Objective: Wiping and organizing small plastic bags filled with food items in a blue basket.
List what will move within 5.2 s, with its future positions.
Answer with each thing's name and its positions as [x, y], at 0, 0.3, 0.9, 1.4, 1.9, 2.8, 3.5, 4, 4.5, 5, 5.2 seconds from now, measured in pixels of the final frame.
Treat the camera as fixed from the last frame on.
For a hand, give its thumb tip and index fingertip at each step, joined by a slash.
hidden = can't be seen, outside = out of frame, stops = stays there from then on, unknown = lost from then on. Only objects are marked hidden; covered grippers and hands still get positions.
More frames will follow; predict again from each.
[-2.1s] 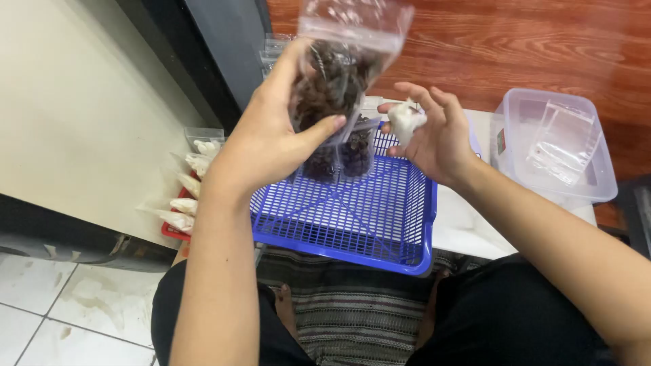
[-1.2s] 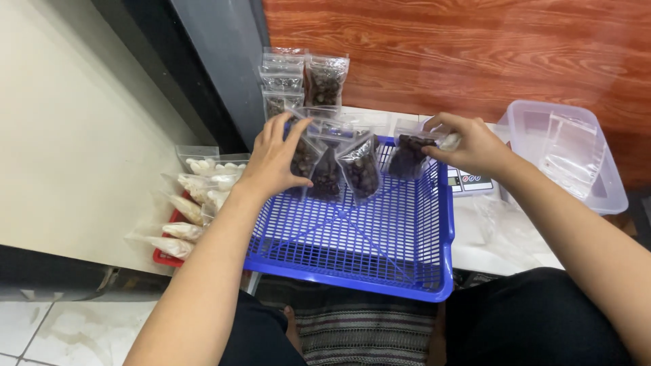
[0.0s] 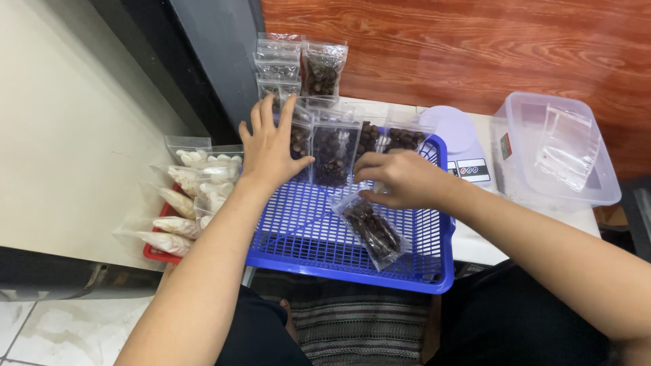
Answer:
crumpled white tissue: [379, 187] [393, 178] [418, 159] [442, 141] [445, 138] [441, 147] [410, 215] [385, 269] [367, 99] hidden hidden
zip bag of dark brown pieces: [371, 230] [372, 233] [398, 195] [408, 165] [400, 158] [397, 160] stops
left hand: [310, 163]/[293, 95] [307, 155]/[277, 91] [313, 158]/[294, 93] [321, 167]/[301, 91] [331, 173]/[319, 96] [330, 165]/[311, 91] [329, 157]/[315, 98] [329, 151]/[313, 96] [315, 142]/[295, 95] [308, 148]/[290, 102] [311, 151]/[294, 106]
right hand: [361, 195]/[356, 185] [357, 206]/[346, 193] [408, 167]/[407, 158] [427, 143]/[426, 126] [431, 141]/[436, 135] [416, 144]/[430, 148] [389, 207]/[389, 213] [356, 280]/[374, 288] [348, 105]/[338, 101] [342, 63]/[346, 35] [340, 49]/[346, 41]

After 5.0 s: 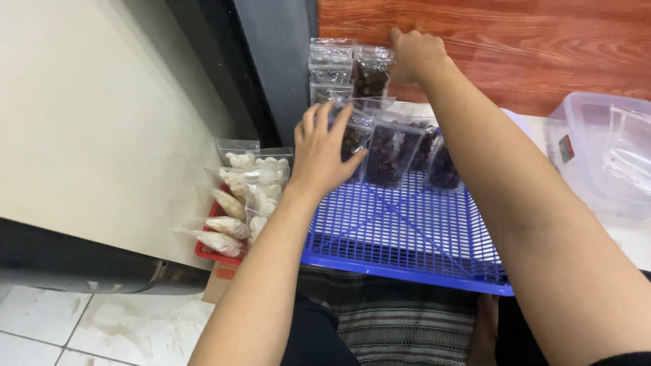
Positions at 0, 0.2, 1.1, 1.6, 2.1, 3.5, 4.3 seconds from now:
crumpled white tissue: hidden hidden hidden hidden [467, 25] [482, 151] [475, 154]
zip bag of dark brown pieces: [372, 73] [370, 75] [377, 75] [382, 75] [425, 44] [468, 161] [474, 168]
left hand: [365, 151]/[350, 105] [368, 154]/[354, 109] [370, 156]/[360, 112] [369, 156]/[357, 113] [384, 134]/[367, 89] [470, 171]/[470, 119] [466, 179]/[485, 128]
right hand: [392, 67]/[396, 39] [390, 53]/[395, 45] [399, 67]/[404, 54] [398, 63]/[410, 62] [445, 17]/[448, 15] [487, 159]/[492, 125] [476, 152]/[482, 136]

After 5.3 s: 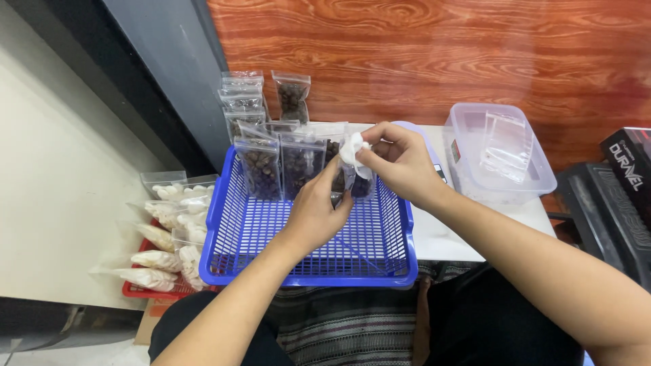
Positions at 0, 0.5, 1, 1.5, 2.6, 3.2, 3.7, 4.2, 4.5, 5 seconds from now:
crumpled white tissue: [355, 154] [346, 169] [355, 151] [342, 163] [314, 224] [332, 184] [336, 162] [322, 220] [328, 191] [320, 214]
zip bag of dark brown pieces: [340, 175] [336, 178] [329, 173] [325, 188] [322, 181] [330, 204] [328, 200] [305, 175] [294, 163] [286, 161]
left hand: [349, 193]/[349, 150] [345, 189]/[343, 142] [341, 186]/[337, 134] [291, 142]/[330, 132] [299, 144]/[334, 137] [321, 148]/[346, 151] [326, 150]/[348, 152] [290, 142]/[314, 145] [254, 146]/[297, 135] [242, 149]/[285, 130]
right hand: [355, 153]/[355, 141] [342, 167]/[343, 152] [356, 150]/[358, 136] [345, 165]/[350, 137] [324, 223]/[317, 222] [337, 185]/[333, 181] [343, 164]/[334, 156] [325, 218]/[321, 215] [330, 192]/[329, 185] [322, 217]/[320, 214]

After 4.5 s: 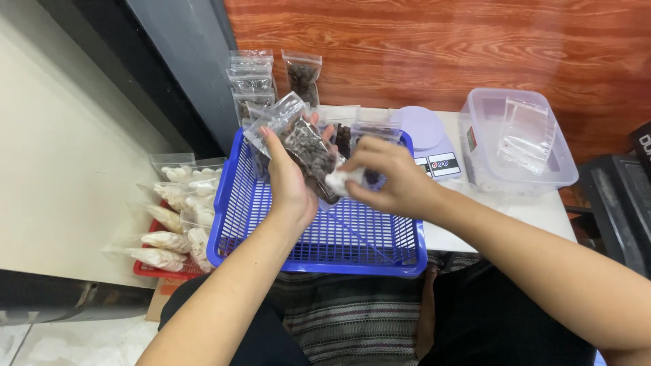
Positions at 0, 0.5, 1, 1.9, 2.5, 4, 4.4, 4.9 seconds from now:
crumpled white tissue: [342, 180] [332, 203] [345, 170] [362, 139] [349, 151] [355, 136] [353, 135] [343, 156]
zip bag of dark brown pieces: [306, 149] [298, 147] [301, 152] [338, 161] [354, 180] [345, 176] [344, 177] [331, 175]
left hand: [266, 131]/[310, 120] [254, 133]/[298, 115] [255, 131]/[297, 112] [306, 136]/[339, 121] [378, 185]/[355, 131] [359, 179]/[349, 128] [357, 184]/[354, 145] [328, 151]/[335, 110]
right hand: [344, 181]/[343, 174] [334, 206]/[333, 203] [346, 172]/[347, 167] [365, 142]/[366, 134] [351, 154]/[350, 145] [352, 146]/[355, 128] [348, 146]/[353, 132] [332, 170]/[334, 155]

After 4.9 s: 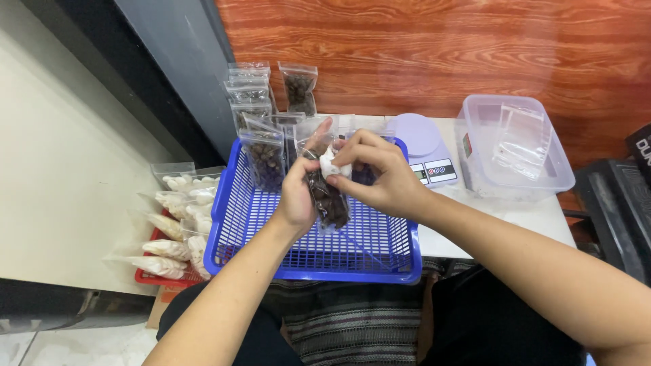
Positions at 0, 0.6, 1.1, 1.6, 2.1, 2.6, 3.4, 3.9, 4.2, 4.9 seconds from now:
crumpled white tissue: [334, 165] [323, 166] [312, 214] [325, 194] [352, 152] [339, 156] [400, 145] [405, 163] [416, 158] [428, 157]
zip bag of dark brown pieces: [324, 183] [325, 191] [292, 155] [297, 157] [340, 193] [342, 201] [326, 175] [363, 187] [373, 180] [375, 177]
left hand: [321, 160]/[328, 120] [306, 136]/[334, 121] [248, 137]/[300, 120] [253, 141]/[312, 126] [304, 150]/[357, 138] [321, 144]/[357, 147] [340, 153]/[333, 143] [352, 198]/[348, 180] [363, 204]/[348, 183] [362, 194]/[350, 179]
right hand: [324, 179]/[325, 164] [329, 176]/[316, 170] [324, 221]/[318, 226] [327, 202]/[325, 201] [344, 154]/[344, 146] [331, 164]/[330, 152] [396, 119]/[381, 117] [387, 170]/[382, 170] [399, 163]/[395, 162] [405, 168]/[411, 157]

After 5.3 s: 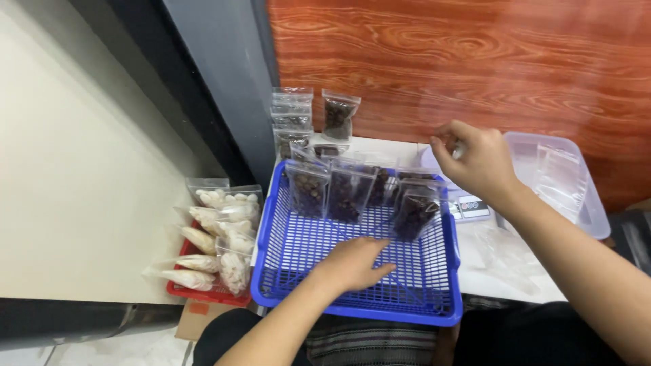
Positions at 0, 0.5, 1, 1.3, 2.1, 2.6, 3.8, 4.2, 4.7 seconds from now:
crumpled white tissue: [458, 150] [456, 137] [452, 118] [451, 216] [382, 240] [383, 222] [385, 218] [383, 229] [376, 259]
zip bag of dark brown pieces: [339, 116] [332, 113] [377, 116] [413, 274] [386, 263] [381, 261] [375, 259] [382, 266] [364, 253]
left hand: [393, 266]/[388, 246] [384, 286]/[375, 266] [316, 200]/[330, 200] [420, 281]/[400, 214] [348, 239]/[373, 210] [358, 233]/[370, 206] [355, 236]/[365, 204] [365, 235]/[382, 208] [333, 223]/[354, 195]
right hand: [434, 141]/[436, 138] [349, 107]/[353, 104] [424, 110]/[422, 115] [412, 219]/[406, 216] [387, 257]/[387, 234] [382, 239]/[382, 226] [385, 229]/[380, 221] [380, 234]/[379, 222] [369, 265]/[364, 255]

